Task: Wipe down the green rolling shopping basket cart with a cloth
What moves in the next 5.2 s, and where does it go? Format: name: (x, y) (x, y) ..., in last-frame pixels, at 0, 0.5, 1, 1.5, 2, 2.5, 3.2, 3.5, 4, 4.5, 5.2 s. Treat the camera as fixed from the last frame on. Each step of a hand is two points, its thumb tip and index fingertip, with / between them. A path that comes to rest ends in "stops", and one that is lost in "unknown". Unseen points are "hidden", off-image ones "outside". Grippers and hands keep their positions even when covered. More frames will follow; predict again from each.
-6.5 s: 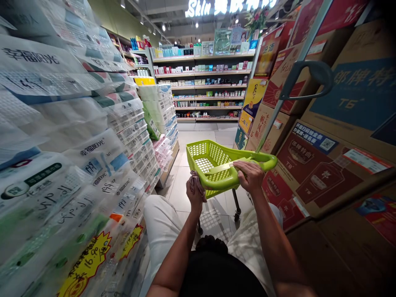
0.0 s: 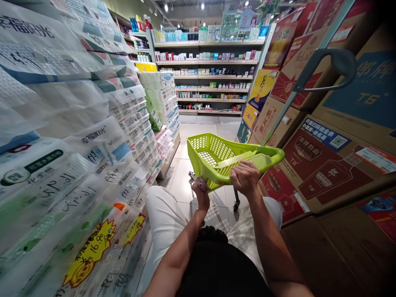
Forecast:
green rolling shopping cart: (223, 162) (222, 163) (219, 161) (216, 161) (215, 161) (218, 159) (219, 163) (217, 164) stops
pinkish-gray cloth: (199, 183) (201, 183) (202, 182) (209, 180) (208, 187) (207, 182) (213, 182) (225, 180) (237, 171) (230, 169) (207, 166)
right hand: (231, 170)/(232, 178) (231, 169)/(232, 177) (221, 171)/(227, 180) (235, 167)/(238, 176) (235, 167)/(238, 176) (237, 169)/(242, 178) (262, 171)/(258, 176) (266, 170)/(261, 174) stops

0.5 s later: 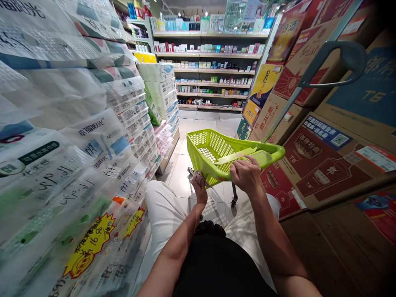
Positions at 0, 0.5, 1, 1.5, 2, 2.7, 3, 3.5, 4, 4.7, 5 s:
green rolling shopping cart: (223, 158) (220, 156) (216, 157) (216, 157) (218, 155) (219, 159) (217, 160) stops
pinkish-gray cloth: (200, 178) (201, 178) (208, 176) (207, 182) (206, 178) (212, 178) (225, 176) (237, 167) (230, 165) (207, 161) (213, 162)
right hand: (232, 165)/(233, 173) (222, 167)/(227, 176) (236, 163)/(238, 172) (236, 162)/(238, 172) (237, 165)/(242, 174) (263, 167)/(258, 173) (267, 166)/(261, 170) (266, 165)/(262, 171) (267, 165)/(263, 171) (267, 164)/(262, 169) (232, 168)/(229, 166)

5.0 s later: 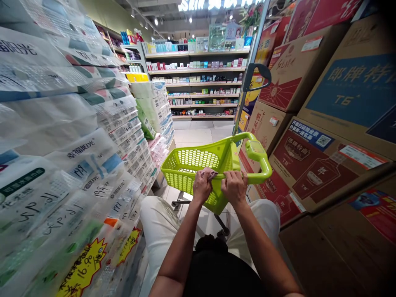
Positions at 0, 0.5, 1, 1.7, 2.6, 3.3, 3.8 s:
pinkish-gray cloth: (209, 173) (204, 175) (193, 176) (167, 175) (167, 182) (182, 181) (208, 181)
left hand: (207, 179)/(210, 173) (206, 179)/(209, 174) (192, 182)/(193, 175) (170, 180)/(169, 175) (169, 183)/(165, 179) (186, 183)/(181, 180) (208, 185)/(204, 179)
right hand: (227, 179)/(224, 176) (235, 177)/(231, 173) (221, 182)/(217, 178) (216, 184)/(211, 178) (223, 183)/(217, 177) (225, 183)/(218, 177) (243, 179)/(236, 170)

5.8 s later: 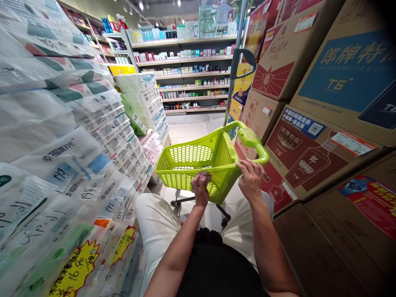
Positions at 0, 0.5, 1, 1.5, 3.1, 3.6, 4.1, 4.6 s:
pinkish-gray cloth: (204, 177) (196, 173) (213, 180) (217, 192) (211, 191) (217, 190) (224, 185) (205, 179)
left hand: (204, 182)/(206, 177) (197, 179)/(197, 174) (213, 186)/(214, 177) (215, 193)/(210, 183) (213, 192)/(213, 188) (221, 190)/(224, 187) (228, 189)/(230, 188) (209, 185)/(212, 184)

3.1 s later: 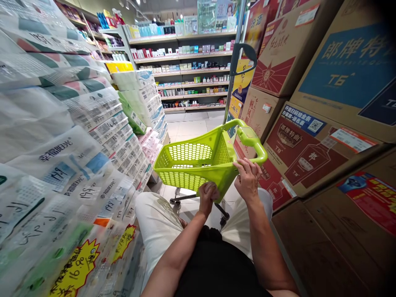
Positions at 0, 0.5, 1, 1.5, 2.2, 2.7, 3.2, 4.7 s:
pinkish-gray cloth: (211, 190) (217, 188) (223, 183) (205, 178) (188, 185) (180, 185) (172, 183) (158, 182)
left hand: (213, 190)/(213, 187) (221, 189)/(224, 185) (227, 187)/(230, 186) (209, 184)/(212, 182) (189, 186)/(192, 186) (181, 187)/(183, 186) (173, 183)/(174, 183) (162, 183)/(155, 179)
right hand: (241, 176)/(233, 164) (241, 176)/(233, 164) (243, 175)/(234, 165) (239, 174)/(231, 165) (215, 176)/(207, 169) (214, 177)/(206, 169) (214, 178)/(205, 170) (215, 179)/(208, 173)

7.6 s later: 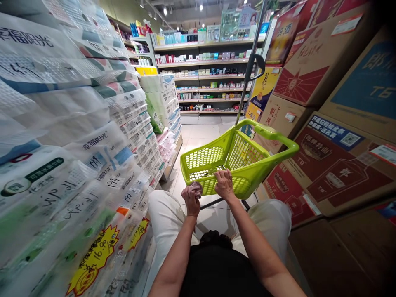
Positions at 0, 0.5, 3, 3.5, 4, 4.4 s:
pinkish-gray cloth: (195, 190) (185, 188) hidden hidden (200, 194) (192, 182)
left hand: (194, 193)/(196, 190) (187, 189)/(187, 187) unknown
right hand: (218, 183)/(213, 176) (219, 184)/(213, 176) (224, 190)/(217, 186) (230, 191)/(225, 189) stops

